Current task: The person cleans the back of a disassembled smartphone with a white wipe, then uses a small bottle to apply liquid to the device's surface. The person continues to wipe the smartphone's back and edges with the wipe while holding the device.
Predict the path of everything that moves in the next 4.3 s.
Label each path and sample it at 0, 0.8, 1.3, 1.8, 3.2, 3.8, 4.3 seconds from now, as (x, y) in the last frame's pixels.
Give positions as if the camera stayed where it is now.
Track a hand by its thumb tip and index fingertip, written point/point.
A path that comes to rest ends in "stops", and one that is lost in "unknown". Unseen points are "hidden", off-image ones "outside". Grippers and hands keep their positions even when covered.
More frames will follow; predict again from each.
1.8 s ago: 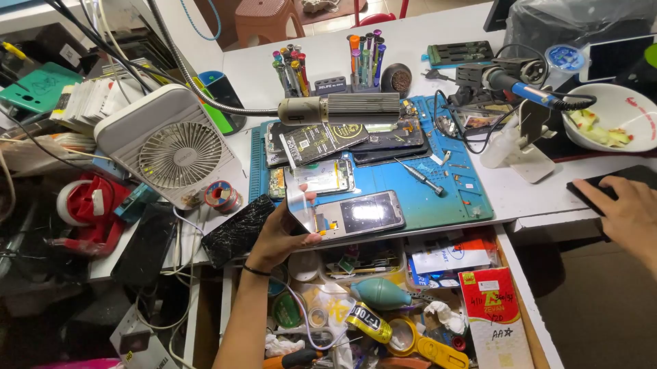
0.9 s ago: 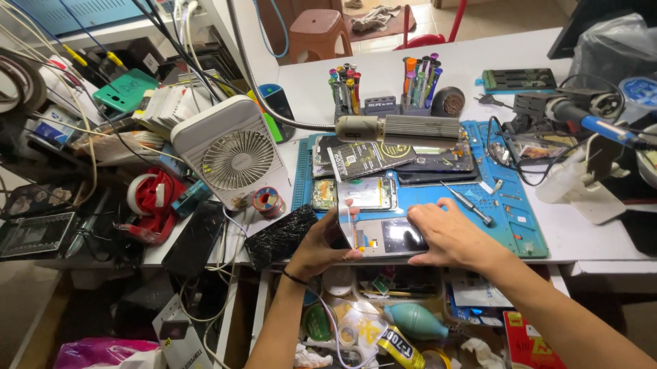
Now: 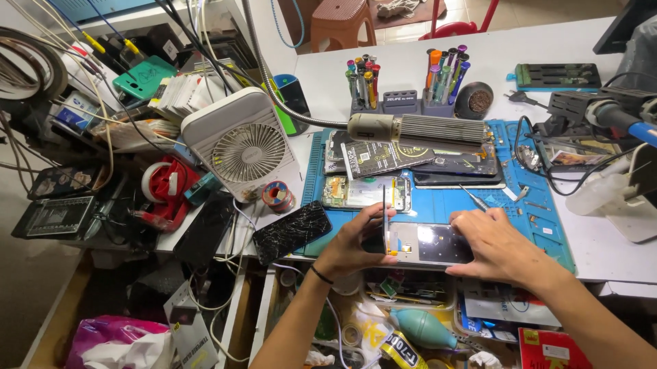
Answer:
right hand: (447, 273)/(459, 237) (473, 165)/(492, 90) (546, 146)/(544, 85) (505, 264)/(503, 247) (389, 225)/(385, 212) (389, 220)/(386, 210) (390, 219)/(385, 211)

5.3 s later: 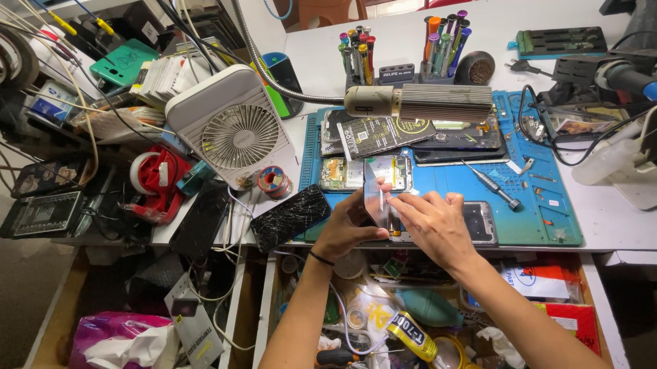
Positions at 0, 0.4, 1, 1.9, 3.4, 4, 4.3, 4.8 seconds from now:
right hand: (402, 210)/(391, 200) (394, 202)/(389, 198) (409, 230)/(408, 230) (459, 253)/(447, 236) (406, 231)/(408, 225) (401, 220)/(406, 221) (400, 220)/(409, 221) (408, 227)/(416, 227)

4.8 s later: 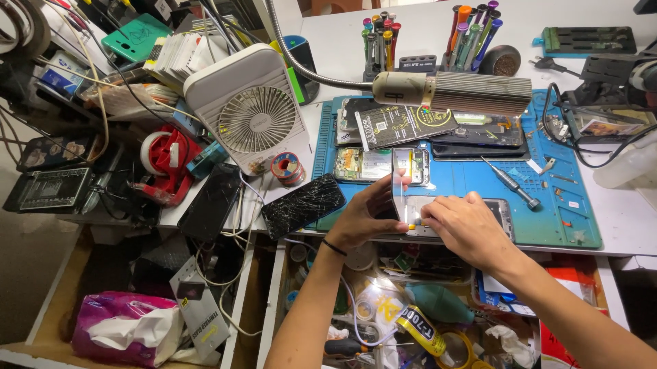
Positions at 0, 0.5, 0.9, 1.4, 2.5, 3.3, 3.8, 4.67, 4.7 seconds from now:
yellow T-7000 glue tube: (422, 331) (422, 331) (422, 331) (419, 327) (421, 337) (502, 330) (483, 317) (485, 322) (484, 322)
right hand: (423, 222)/(431, 222) (508, 316)/(510, 318) outside (429, 361)/(442, 338) (453, 325)/(447, 318) (488, 283)/(487, 289) (474, 279)/(468, 295) (475, 302)/(474, 286) (473, 304)/(473, 287)

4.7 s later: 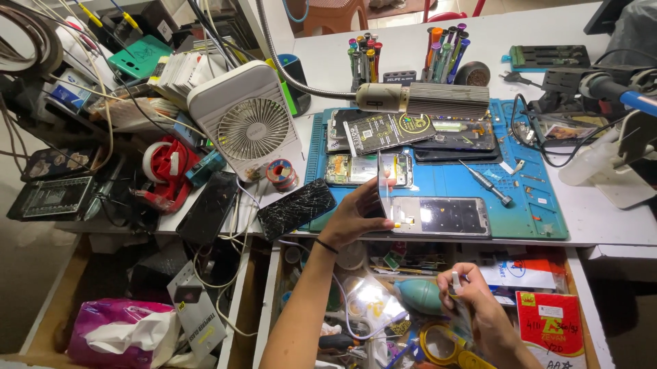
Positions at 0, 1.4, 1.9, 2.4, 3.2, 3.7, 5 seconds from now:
yellow T-7000 glue tube: (463, 306) (470, 318) hidden hidden (454, 294) stops
right hand: (456, 295)/(455, 279) (469, 271)/(464, 283) unknown

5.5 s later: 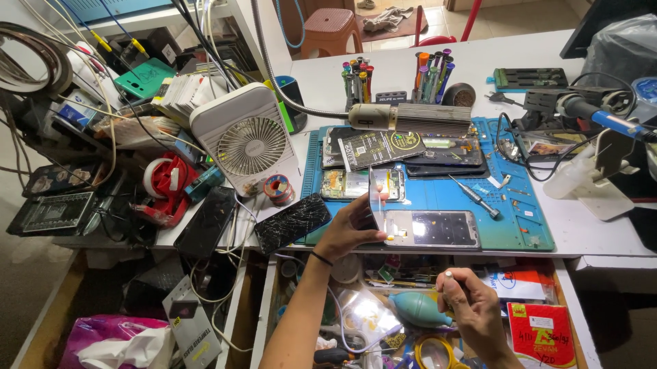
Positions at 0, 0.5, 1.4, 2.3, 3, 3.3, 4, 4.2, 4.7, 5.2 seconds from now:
yellow T-7000 glue tube: (443, 298) (444, 294) (452, 294) (453, 294) (452, 295) (452, 295) (450, 293) (454, 291) (422, 219) (391, 216)
left hand: (385, 236)/(387, 198) (385, 237)/(386, 197) (385, 237)/(387, 198) (384, 237)/(386, 196) (385, 237)/(385, 194) (385, 237)/(385, 193) (385, 238)/(386, 197) (385, 238)/(385, 193) (389, 243)/(382, 187) (386, 241)/(379, 186)
right hand: (446, 283)/(438, 289) (448, 272)/(441, 281) (452, 269)/(452, 276) (451, 270)/(453, 275) (451, 271)/(452, 276) (450, 271)/(453, 276) (450, 271)/(451, 276) (446, 276)/(446, 271) (397, 228)/(411, 228) (368, 217)/(375, 193)

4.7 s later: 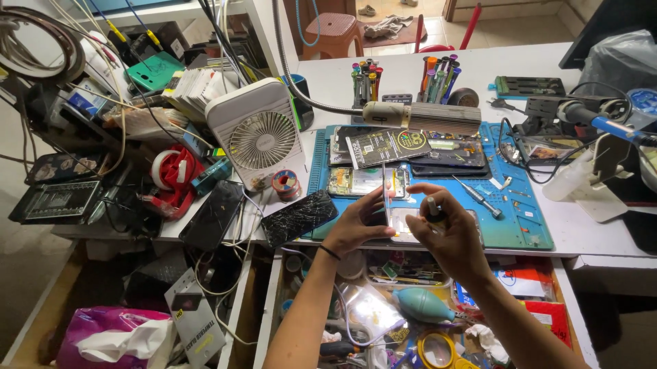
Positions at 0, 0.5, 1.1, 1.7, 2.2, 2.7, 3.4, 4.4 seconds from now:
smartphone display panel: (387, 200) (386, 195) (384, 186) (387, 186) (387, 192) stops
yellow T-7000 glue tube: (434, 212) (404, 209) (393, 203) (395, 200) (401, 194) (402, 189) (403, 190) (407, 192)
left hand: (397, 237)/(391, 184) (393, 236)/(387, 183) (396, 235)/(391, 186) (398, 236)/(390, 184) (394, 235)/(387, 183) (396, 236)/(389, 184) (393, 178)/(403, 166) (403, 181)/(396, 179)
right hand: (410, 221)/(423, 221) (380, 210)/(389, 187) (378, 201)/(372, 193) (382, 204)/(374, 187) (375, 217)/(397, 139) (375, 212)/(398, 133) (374, 213)/(400, 135) (378, 213)/(401, 138)

